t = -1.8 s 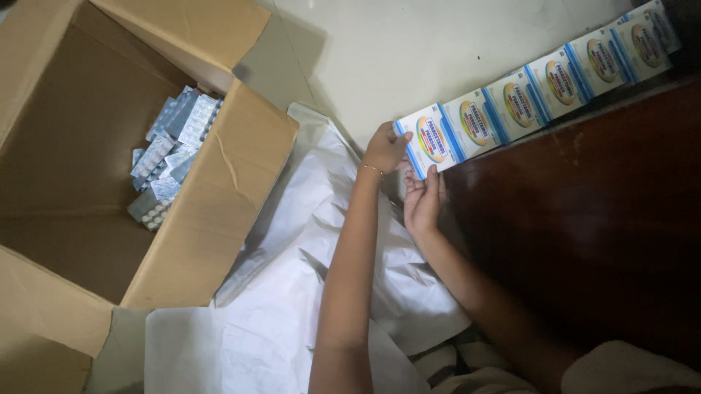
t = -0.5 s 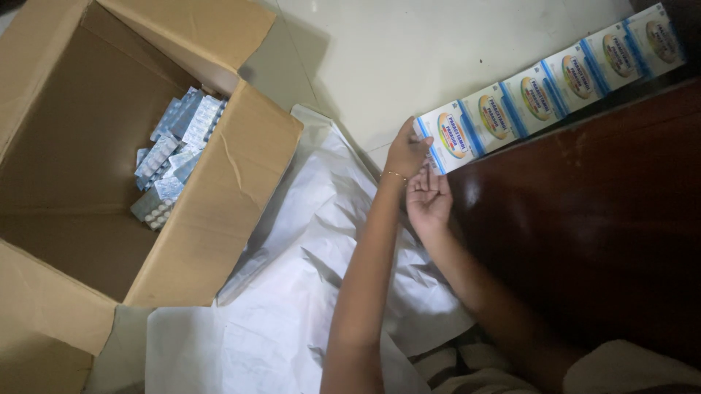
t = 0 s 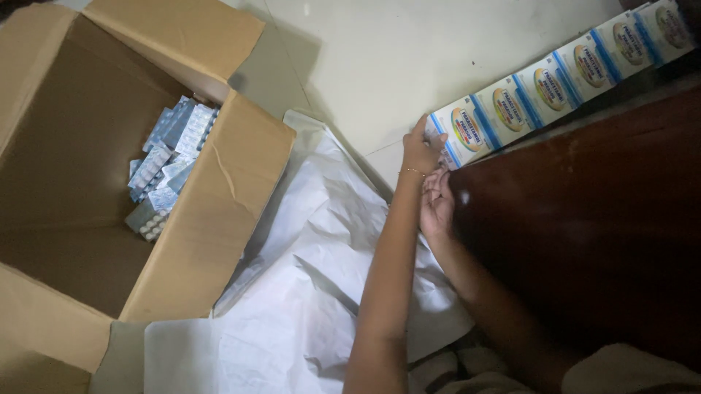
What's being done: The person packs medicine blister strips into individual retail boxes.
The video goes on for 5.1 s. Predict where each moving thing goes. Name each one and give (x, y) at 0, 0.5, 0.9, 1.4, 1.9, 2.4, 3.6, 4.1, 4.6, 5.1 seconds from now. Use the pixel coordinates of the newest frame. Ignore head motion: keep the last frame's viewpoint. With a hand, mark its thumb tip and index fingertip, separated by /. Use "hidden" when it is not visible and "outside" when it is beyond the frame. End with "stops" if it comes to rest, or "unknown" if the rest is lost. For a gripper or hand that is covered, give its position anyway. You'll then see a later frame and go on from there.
large cardboard carton of blister strips: (129, 170) (129, 170) (162, 224) (168, 199) (182, 224) (186, 198) (211, 185) stops
row of closed paracetamol boxes: (567, 80) (572, 88) (324, 210) stops
open blue and white paracetamol box: hidden hidden hidden hidden hidden outside (183, 180) (185, 199) (182, 231) (133, 316)
left hand: (446, 137)/(428, 115) (458, 136)/(435, 111) (305, 55)/(275, 36) outside outside outside (173, 205)/(168, 198) (208, 207)/(139, 213) (214, 252)/(125, 249) (167, 342)/(123, 339)
right hand: (450, 175)/(444, 165) (433, 180)/(421, 176) (280, 145)/(264, 99) (259, 176)/(247, 163) (276, 187)/(262, 175) (263, 163)/(272, 150) (201, 177)/(188, 169) (204, 176)/(190, 177) (196, 200)/(177, 184) (226, 235)/(221, 234)

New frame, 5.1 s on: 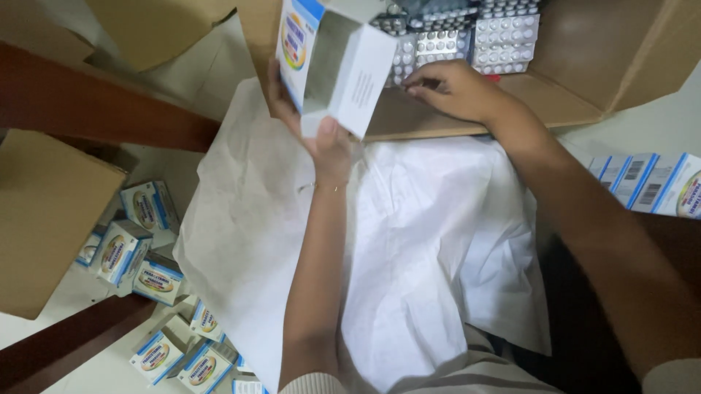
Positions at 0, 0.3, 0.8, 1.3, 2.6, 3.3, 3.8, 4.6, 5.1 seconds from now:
open blue and white paracetamol box: (323, 63) (334, 70) (337, 92) (348, 135) (352, 131) (342, 137) (351, 136) (359, 129) (379, 131)
blister strip of white tablets: hidden hidden hidden hidden (367, 152) (351, 151) (358, 151) (375, 153) hidden
blister strip of white tablets: hidden hidden hidden hidden hidden hidden hidden (444, 132) (394, 149)
left hand: (333, 118)/(275, 67) (343, 128)/(281, 74) (343, 144)/(284, 94) (355, 186)/(309, 137) (370, 179)/(308, 133) (360, 184)/(308, 141) (366, 186)/(311, 139) (380, 179)/(320, 132) (385, 181)/(330, 126)
right hand: (414, 93)/(405, 87) (409, 100)/(400, 92) (361, 80)/(362, 58) (366, 71)/(362, 65) (430, 197)/(412, 154) (382, 97)/(376, 93) (372, 102)/(362, 100) (490, 144)/(482, 137) (421, 147)/(407, 128)

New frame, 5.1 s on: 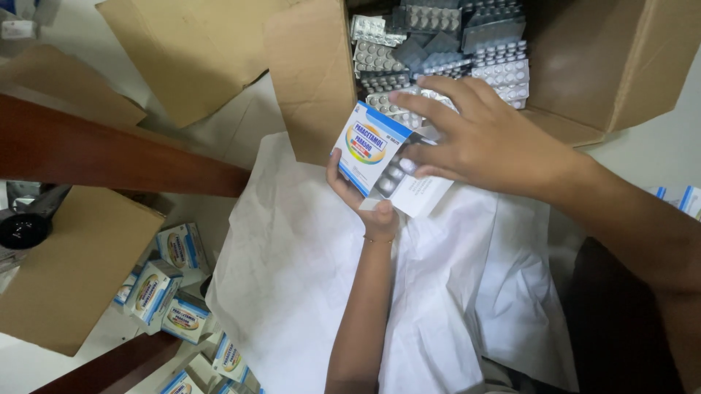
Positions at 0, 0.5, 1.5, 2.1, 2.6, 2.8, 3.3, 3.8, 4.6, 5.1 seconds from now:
open blue and white paracetamol box: (381, 155) (419, 154) (438, 181) (438, 179) (438, 181) (439, 184) (438, 187) (441, 185) (440, 197) (447, 198)
blister strip of white tablets: (396, 173) (419, 172) (440, 207) (444, 198) (443, 203) (445, 209) (439, 217) (443, 209) (444, 220) (454, 222)
left hand: (388, 202)/(335, 150) (436, 210)/(368, 131) (410, 189)/(410, 154) (413, 190)/(409, 154) (413, 189)/(409, 154) (412, 190)/(411, 154) (409, 189)/(412, 154) (410, 191)/(412, 155) (410, 197)/(409, 167) (418, 198)/(411, 170)
right hand: (421, 171)/(407, 154) (441, 159)/(434, 143) (474, 219)/(467, 203) (482, 204)/(469, 188) (477, 210)/(464, 199) (480, 217)/(469, 206) (476, 230)/(463, 216) (486, 220)/(458, 209) (401, 108)/(388, 96) (371, 107)/(355, 96)

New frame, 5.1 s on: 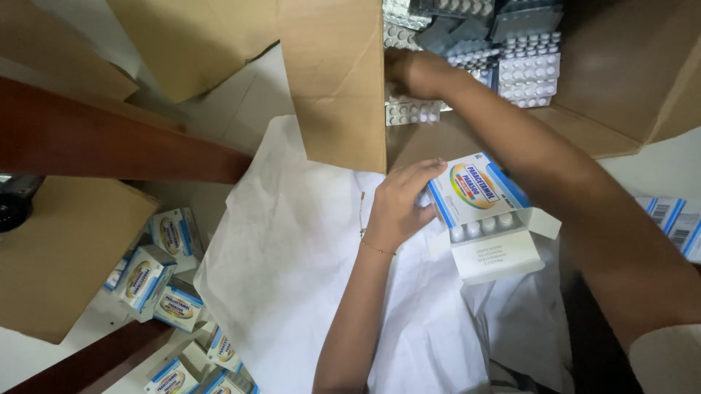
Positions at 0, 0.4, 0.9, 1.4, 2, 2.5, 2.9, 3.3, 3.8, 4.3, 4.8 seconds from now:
blister strip of white tablets: hidden (530, 108) (546, 203) (545, 235) (481, 226) (481, 226) (490, 229) (485, 227) (490, 226) (491, 228) hidden
blister strip of white tablets: hidden hidden hidden hidden hidden hidden hidden hidden (430, 111) (596, 169) (507, 237)
right hand: (397, 93)/(380, 80) (562, 70)/(567, 62) (585, 212)/(578, 171) (602, 268)/(619, 258) (510, 247)/(506, 223) (524, 236)/(505, 223) (519, 174)/(512, 161) (409, 118)/(389, 113) (425, 105)/(424, 100) (639, 174)/(652, 152) (535, 276)/(515, 254)

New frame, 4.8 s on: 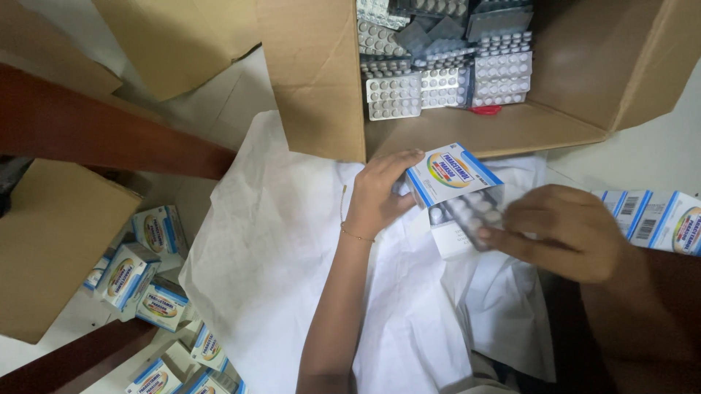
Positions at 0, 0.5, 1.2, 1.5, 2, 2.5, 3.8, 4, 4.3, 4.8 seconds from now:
blister strip of white tablets: (475, 217) (446, 214) (458, 208) (463, 208) (463, 209) (464, 211) hidden hidden hidden hidden
blister strip of white tablets: hidden hidden hidden hidden hidden (459, 89) (452, 214) (464, 205) stops
right hand: (504, 252)/(483, 232) (478, 231)/(456, 211) (490, 218)/(490, 188) (441, 102)/(442, 87) (372, 91)/(355, 84) (452, 75)/(449, 60) (467, 244)/(452, 225) (451, 112)/(441, 100) (375, 103)/(361, 104) (373, 98)/(364, 90)

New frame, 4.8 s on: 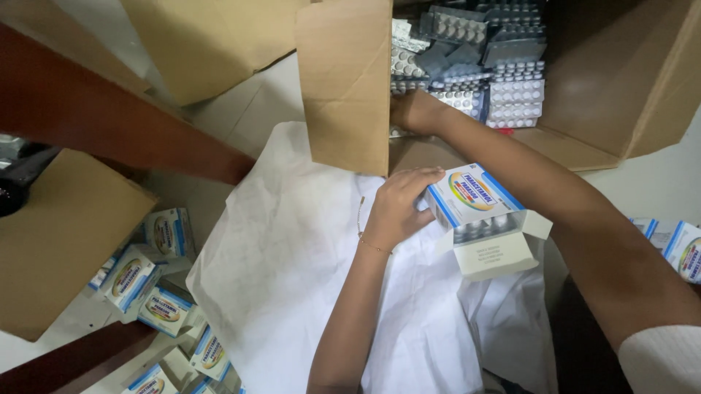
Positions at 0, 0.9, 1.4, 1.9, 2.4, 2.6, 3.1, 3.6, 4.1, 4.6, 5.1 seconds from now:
blister strip of white tablets: hidden (574, 248) (521, 232) (487, 230) (477, 229) (478, 227) (478, 229) (479, 229) hidden hidden hidden
blister strip of white tablets: hidden hidden hidden hidden hidden hidden hidden (552, 111) (528, 235) (516, 227) (480, 226)
right hand: (396, 116)/(388, 108) (638, 271)/(637, 240) (533, 264)/(523, 248) (518, 243)/(522, 224) (413, 127)/(390, 115) (386, 109)/(375, 108) (419, 98)/(402, 89) (604, 126)/(597, 103) (562, 254)/(560, 239) (526, 255)/(518, 239) (503, 132)/(491, 112)

